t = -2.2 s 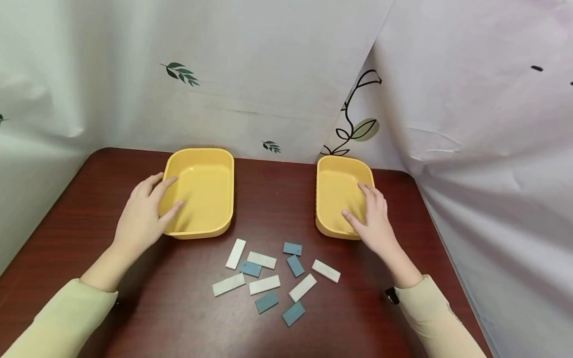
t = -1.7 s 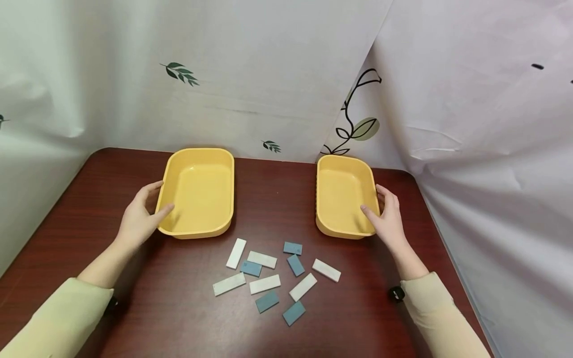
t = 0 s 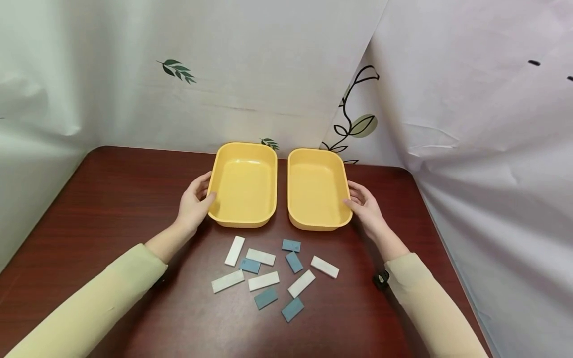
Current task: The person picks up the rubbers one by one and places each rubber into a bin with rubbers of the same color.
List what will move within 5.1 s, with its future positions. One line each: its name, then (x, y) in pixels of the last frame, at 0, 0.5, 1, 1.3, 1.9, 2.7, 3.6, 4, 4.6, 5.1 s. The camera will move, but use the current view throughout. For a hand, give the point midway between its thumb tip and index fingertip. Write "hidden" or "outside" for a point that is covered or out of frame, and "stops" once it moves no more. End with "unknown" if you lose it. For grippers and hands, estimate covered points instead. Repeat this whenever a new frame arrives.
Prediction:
yellow plastic bin: (319, 189) (310, 187) stops
right hand: (343, 191) (334, 188) (332, 187) (331, 187) (335, 190) (346, 221) (329, 257) (324, 266) stops

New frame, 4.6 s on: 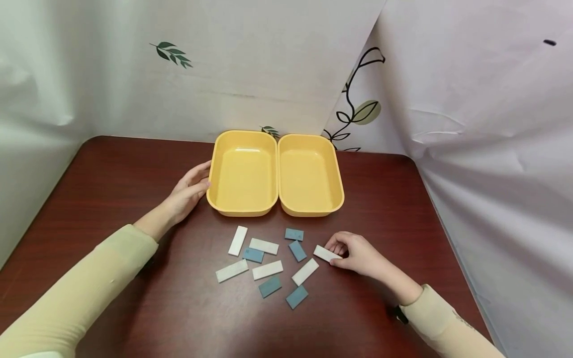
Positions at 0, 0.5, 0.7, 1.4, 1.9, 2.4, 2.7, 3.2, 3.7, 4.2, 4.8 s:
white rectangular eraser: (328, 256) (327, 256) (325, 250) (311, 206) (300, 177) (279, 158) (269, 150) (259, 146) (251, 149) (247, 153) (245, 155)
right hand: (327, 260) (324, 256) (323, 251) (309, 207) (298, 175) (276, 155) (266, 146) (255, 143) (247, 146) (241, 150) (238, 154)

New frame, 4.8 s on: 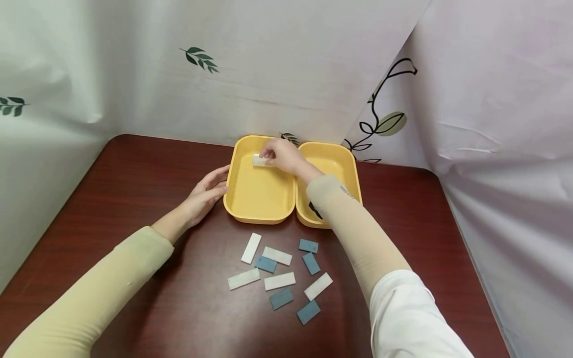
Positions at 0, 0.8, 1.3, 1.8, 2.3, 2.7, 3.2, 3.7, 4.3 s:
right hand: (257, 159) (258, 161) (259, 161) (260, 159) (260, 157) (263, 151) (271, 150) (274, 175) (283, 217)

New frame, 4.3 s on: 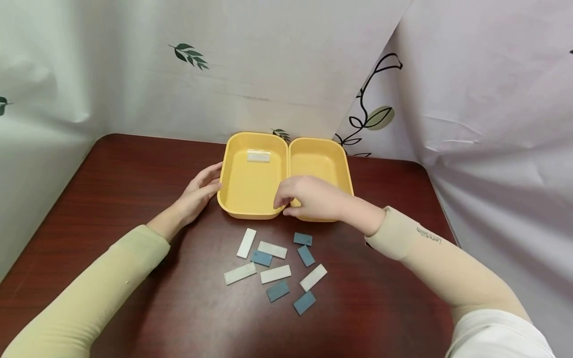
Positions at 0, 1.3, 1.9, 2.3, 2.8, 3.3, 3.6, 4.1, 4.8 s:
white rectangular eraser: (313, 277) (313, 277) (312, 277) (312, 278) (313, 277) (314, 279) (314, 279) (311, 272) (295, 245)
right hand: (276, 211) (304, 273) (308, 283) (308, 283) (309, 284) (311, 284) (311, 286) (307, 279) (290, 248)

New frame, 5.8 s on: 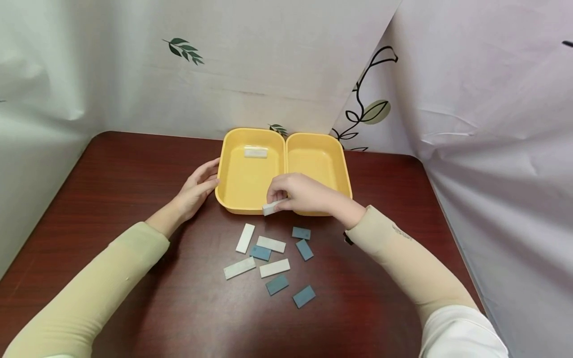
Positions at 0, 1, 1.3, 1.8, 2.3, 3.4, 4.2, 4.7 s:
white rectangular eraser: (275, 207) (262, 175) (260, 170) (258, 165) (258, 163) (254, 164) (256, 152) (259, 157)
right hand: (267, 208) (253, 174) (252, 168) (250, 162) (249, 160) (245, 160) (249, 147) (252, 153)

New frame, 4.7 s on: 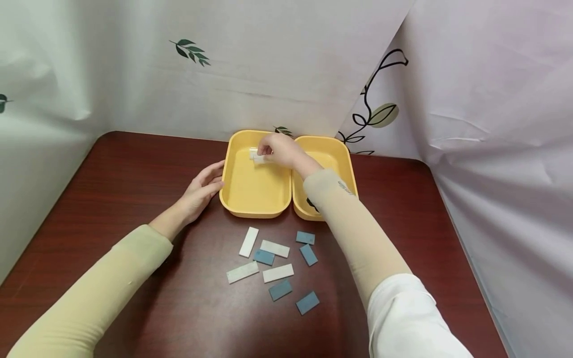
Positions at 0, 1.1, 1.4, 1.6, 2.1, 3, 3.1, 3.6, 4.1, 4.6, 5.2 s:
right hand: (257, 156) (252, 161) (252, 161) (253, 162) (253, 165) (253, 164) (253, 164) (252, 163) (249, 154) (249, 148) (258, 168)

